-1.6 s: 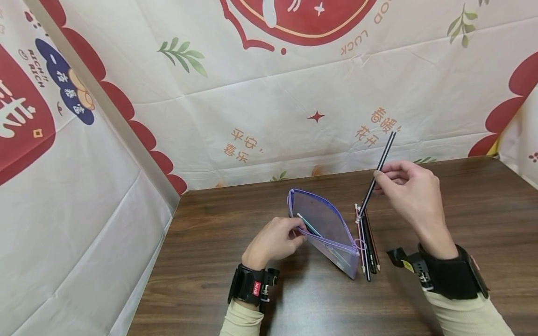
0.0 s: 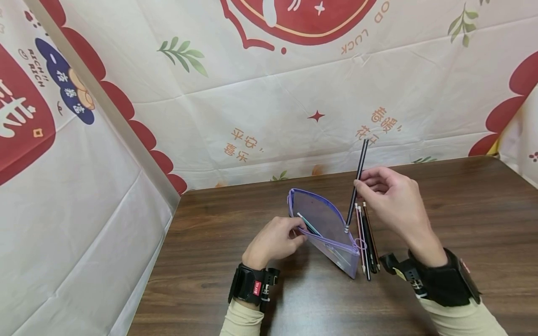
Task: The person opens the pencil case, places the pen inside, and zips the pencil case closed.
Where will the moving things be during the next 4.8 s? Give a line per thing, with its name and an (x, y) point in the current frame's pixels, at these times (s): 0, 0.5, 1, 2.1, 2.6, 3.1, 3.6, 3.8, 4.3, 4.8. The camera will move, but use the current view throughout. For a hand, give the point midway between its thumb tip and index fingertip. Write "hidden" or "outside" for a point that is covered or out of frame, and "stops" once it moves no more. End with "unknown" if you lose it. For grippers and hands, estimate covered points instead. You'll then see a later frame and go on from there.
black-and-silver striped pencil: (356, 186) (348, 192) (341, 200) (315, 222) stops
left hand: (315, 238) (315, 238) (315, 238) (315, 237) (316, 238) (311, 243) (308, 245) (307, 245) (308, 242) (310, 240)
right hand: (366, 182) (357, 189) (349, 197) (340, 212) (339, 214) (338, 214) (339, 214) (339, 214) (351, 209) (372, 209)

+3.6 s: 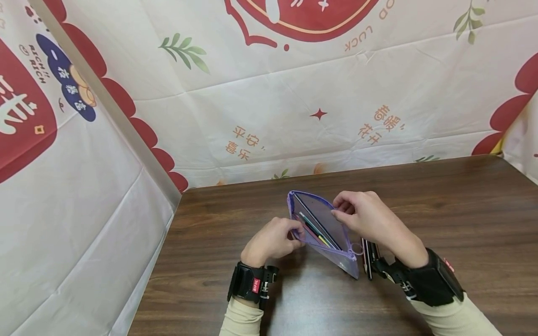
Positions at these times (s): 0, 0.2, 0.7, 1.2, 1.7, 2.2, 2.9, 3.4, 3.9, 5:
black pen: (373, 245) (373, 245) (373, 245) (373, 245) (373, 245) (373, 245) (372, 244) (374, 245) (371, 238) (357, 211)
right hand: (341, 213) (342, 213) (354, 208) (374, 208) (381, 220) (377, 226) (376, 227) (377, 226) (373, 222) (366, 198)

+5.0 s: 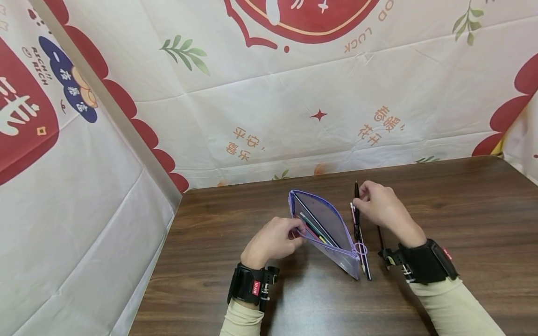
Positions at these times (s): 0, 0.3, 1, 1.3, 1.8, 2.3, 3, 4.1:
black pen: (357, 212) (353, 209) (351, 209) (351, 211) (353, 213) (355, 210) (358, 198) (346, 201)
right hand: (366, 199) (363, 197) (362, 202) (362, 205) (362, 206) (363, 202) (366, 188) (357, 189)

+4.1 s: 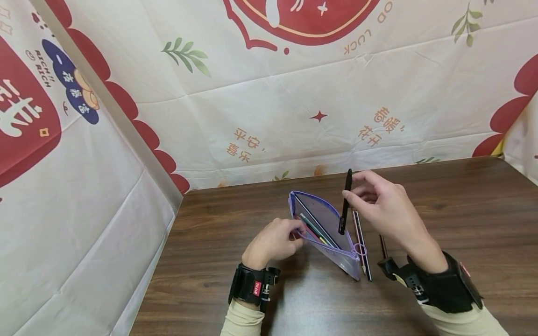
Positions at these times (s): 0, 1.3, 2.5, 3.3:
right hand: (357, 190) (340, 205) (373, 208) (386, 224)

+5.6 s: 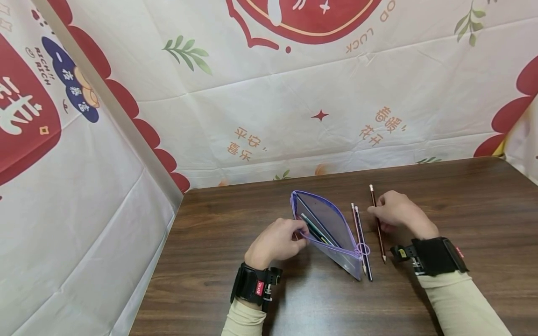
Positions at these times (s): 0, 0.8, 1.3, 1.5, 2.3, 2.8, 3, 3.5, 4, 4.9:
dark red pencil: (378, 224) (375, 200) (375, 190) (375, 185) (374, 179) (371, 176) (366, 178) (359, 184) (345, 194) (336, 212)
right hand: (383, 213) (383, 193) (385, 185) (386, 183) (382, 179) (378, 178) (374, 180) (368, 184) (354, 196) (341, 211)

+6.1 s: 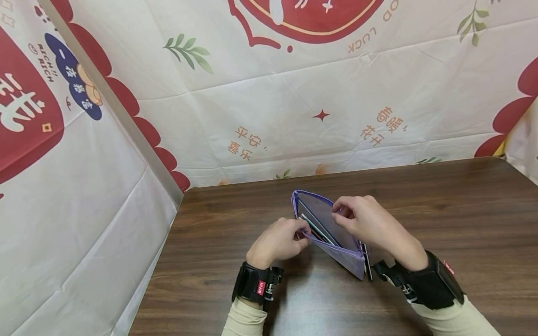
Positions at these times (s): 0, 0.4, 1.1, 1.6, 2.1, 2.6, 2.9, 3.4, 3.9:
black-and-silver striped pencil: (367, 252) (367, 252) (367, 252) (367, 252) (365, 244) (365, 243) (365, 243) (369, 243) (374, 242)
right hand: (342, 216) (347, 213) (359, 212) (367, 220) (368, 226) stops

